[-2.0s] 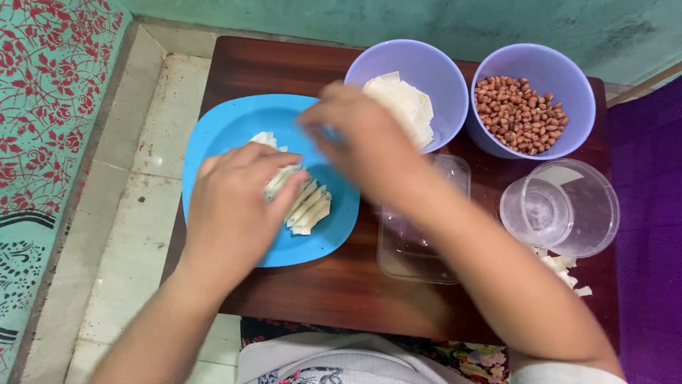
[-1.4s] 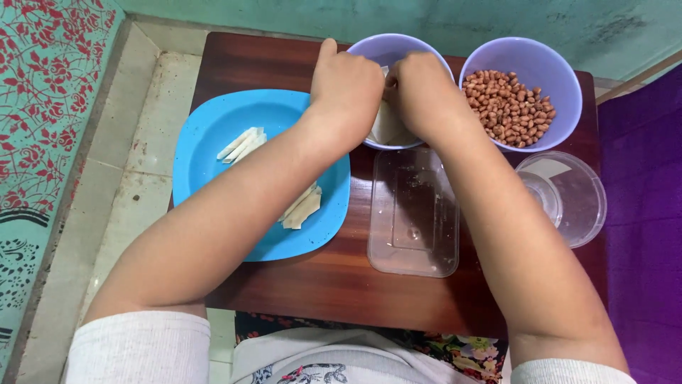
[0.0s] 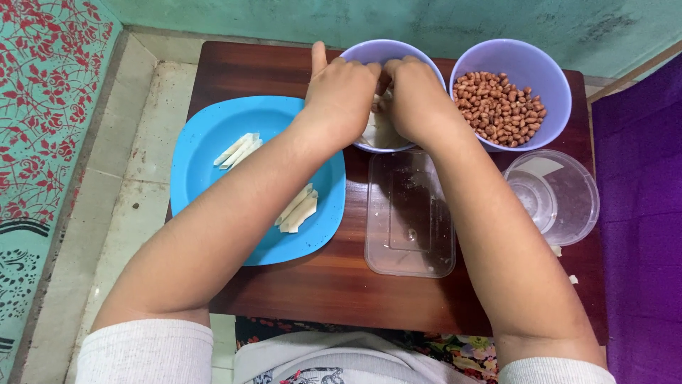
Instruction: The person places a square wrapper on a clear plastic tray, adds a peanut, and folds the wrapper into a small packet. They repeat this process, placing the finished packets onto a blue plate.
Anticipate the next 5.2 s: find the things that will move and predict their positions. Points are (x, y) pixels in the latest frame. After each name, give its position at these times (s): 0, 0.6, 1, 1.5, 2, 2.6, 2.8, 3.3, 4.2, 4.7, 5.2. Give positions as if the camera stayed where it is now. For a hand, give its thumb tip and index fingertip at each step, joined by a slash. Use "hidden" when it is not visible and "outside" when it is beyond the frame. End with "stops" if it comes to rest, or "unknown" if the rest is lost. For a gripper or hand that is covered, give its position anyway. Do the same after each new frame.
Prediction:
square white pastry wrapper: hidden (391, 83) (389, 107) (370, 95) (419, 202) (411, 218) (416, 213) (415, 211) (439, 214) stops
left hand: (355, 92)/(364, 86) (378, 104)/(391, 48) (374, 125)/(387, 76) (354, 105)/(360, 86) (397, 208)/(403, 201) (395, 232)/(398, 221) (401, 238)/(404, 224) (401, 232)/(401, 217) (489, 120)/(486, 119) (498, 105)/(489, 103) (482, 117)/(475, 109)
right hand: (389, 102)/(386, 87) (396, 101)/(398, 67) (408, 103)/(411, 85) (388, 87)/(385, 81) (441, 206)/(432, 193) (424, 226)/(425, 224) (414, 243)/(418, 220) (410, 241)/(413, 220) (539, 149)/(520, 141) (513, 136)/(513, 122) (515, 135)/(510, 119)

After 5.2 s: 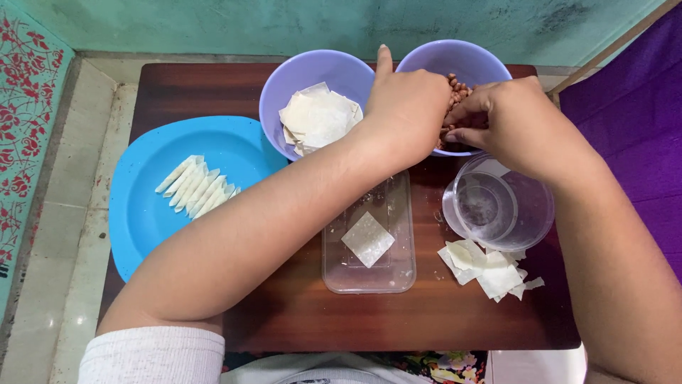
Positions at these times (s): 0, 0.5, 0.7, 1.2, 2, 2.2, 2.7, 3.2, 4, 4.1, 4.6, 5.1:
left hand: (429, 123)/(422, 116) (423, 180)/(425, 162) (362, 243)/(363, 227) (352, 247)/(351, 237) (354, 254)/(352, 234) (354, 253)/(352, 233) (353, 255)/(352, 237) (354, 258)/(355, 238) (358, 260)/(361, 244) (360, 265)/(362, 242) (357, 249)/(361, 243) (358, 249)/(357, 245)
right hand: (462, 141)/(454, 125) (438, 178)/(428, 152) (396, 247)/(375, 222) (383, 262)/(362, 241) (371, 264)/(363, 250) (367, 261)/(360, 247) (372, 260)/(365, 244) (373, 260)/(368, 246) (373, 261)/(372, 252) (373, 257)/(372, 249) (371, 270)/(366, 238) (371, 256)/(371, 248)

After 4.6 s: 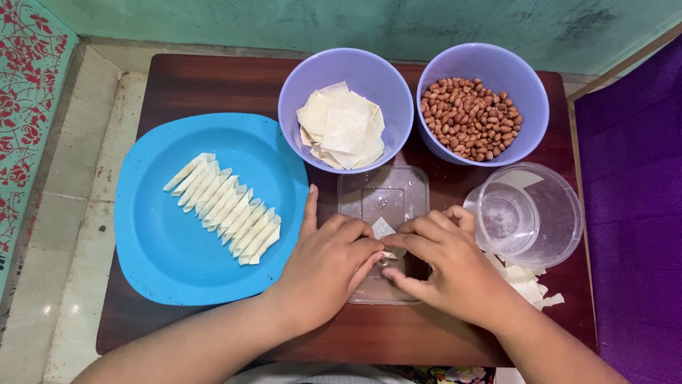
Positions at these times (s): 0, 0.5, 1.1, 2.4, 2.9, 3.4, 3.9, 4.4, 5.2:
right hand: (389, 276)/(384, 243) (389, 262)/(389, 253) (389, 262)/(390, 254) (390, 261)/(386, 246) (391, 262)/(390, 252) (390, 264)/(388, 250) (391, 260)/(386, 246) stops

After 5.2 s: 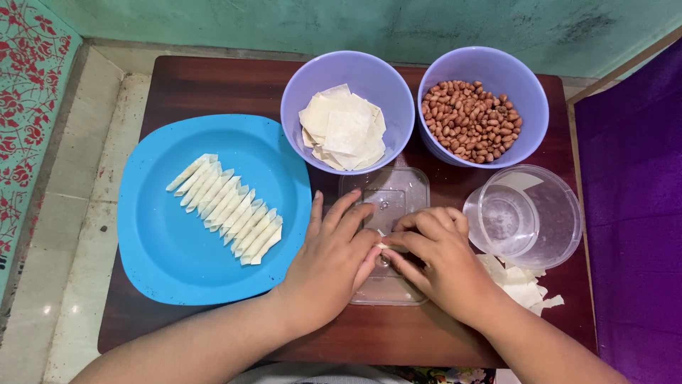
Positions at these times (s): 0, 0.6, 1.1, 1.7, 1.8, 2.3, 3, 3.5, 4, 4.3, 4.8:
left hand: (377, 254)/(375, 239) (376, 257)/(375, 248) (374, 258)/(375, 246) (373, 257)/(375, 246) (372, 258)/(374, 247) (373, 256)/(370, 252) (372, 257)/(369, 250) (373, 257)/(370, 248) (368, 253)/(373, 240) (370, 251)/(373, 238) (371, 250)/(373, 234)
right hand: (387, 257)/(386, 242) (519, 214)/(511, 215) (493, 211)/(503, 233) (465, 252)/(444, 218) (417, 263)/(399, 232) (410, 264)/(381, 243) (409, 264)/(388, 239) (386, 263)/(386, 239) (388, 253)/(389, 240) stops

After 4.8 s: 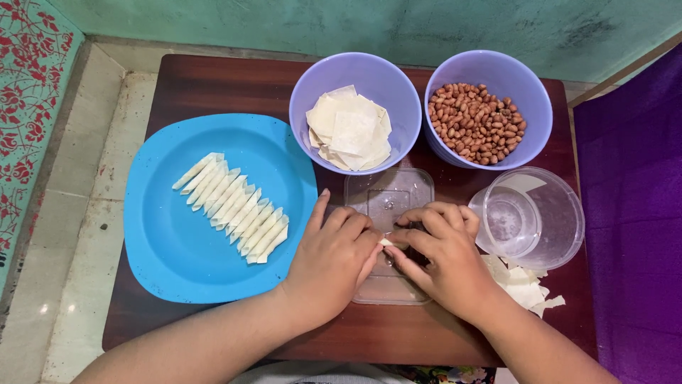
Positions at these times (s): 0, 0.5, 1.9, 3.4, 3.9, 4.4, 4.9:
left hand: (375, 250)/(377, 233) (379, 250)/(379, 234) (390, 258)/(396, 247) (392, 262)/(400, 244) (390, 260)/(396, 249) stops

